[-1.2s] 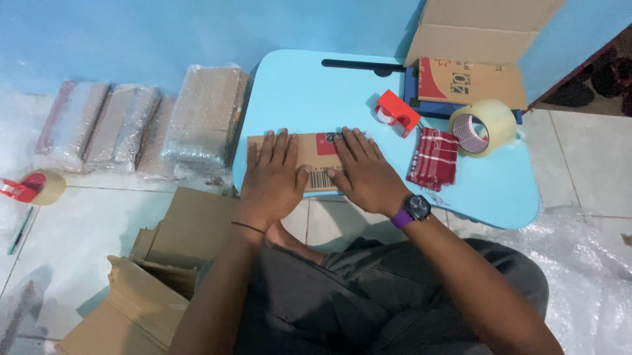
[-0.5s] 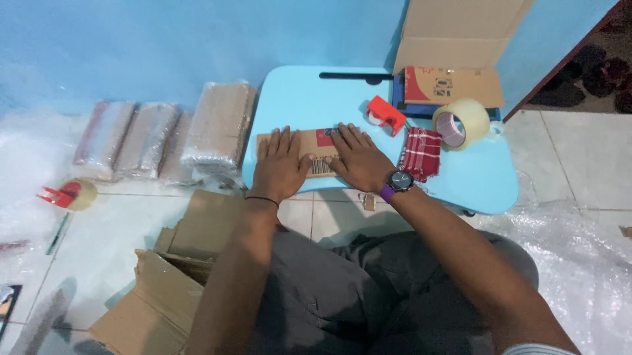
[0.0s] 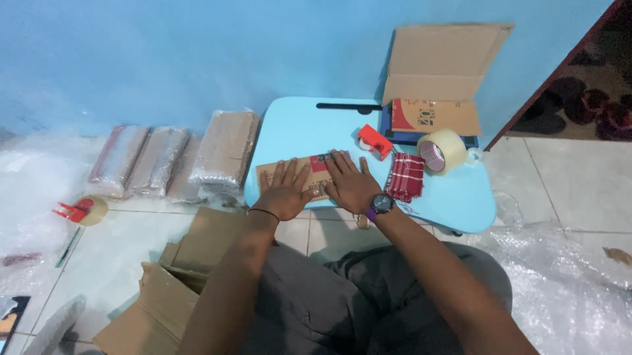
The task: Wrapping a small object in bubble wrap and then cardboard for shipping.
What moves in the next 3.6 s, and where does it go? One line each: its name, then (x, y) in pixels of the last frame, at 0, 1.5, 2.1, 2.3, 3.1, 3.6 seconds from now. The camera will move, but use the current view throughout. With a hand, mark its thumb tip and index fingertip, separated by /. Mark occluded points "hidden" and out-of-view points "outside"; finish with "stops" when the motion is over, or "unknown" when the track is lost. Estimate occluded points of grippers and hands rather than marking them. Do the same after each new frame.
cardboard and bubble wrap package: (304, 178) (289, 152) (309, 163) stops
small red tape dispenser: (374, 141) (374, 141) (373, 133) (369, 137) (414, 109) (429, 100)
left hand: (313, 186)/(306, 164) (284, 149)/(274, 154) (284, 165)/(281, 146) (275, 164)/(273, 144) (273, 171)/(274, 152) (297, 226)/(304, 215)
right hand: (329, 181)/(328, 159) (371, 232)/(367, 215) (381, 159)/(378, 139) (380, 156)/(376, 136) (436, 106)/(437, 105) (512, 228)/(527, 220)

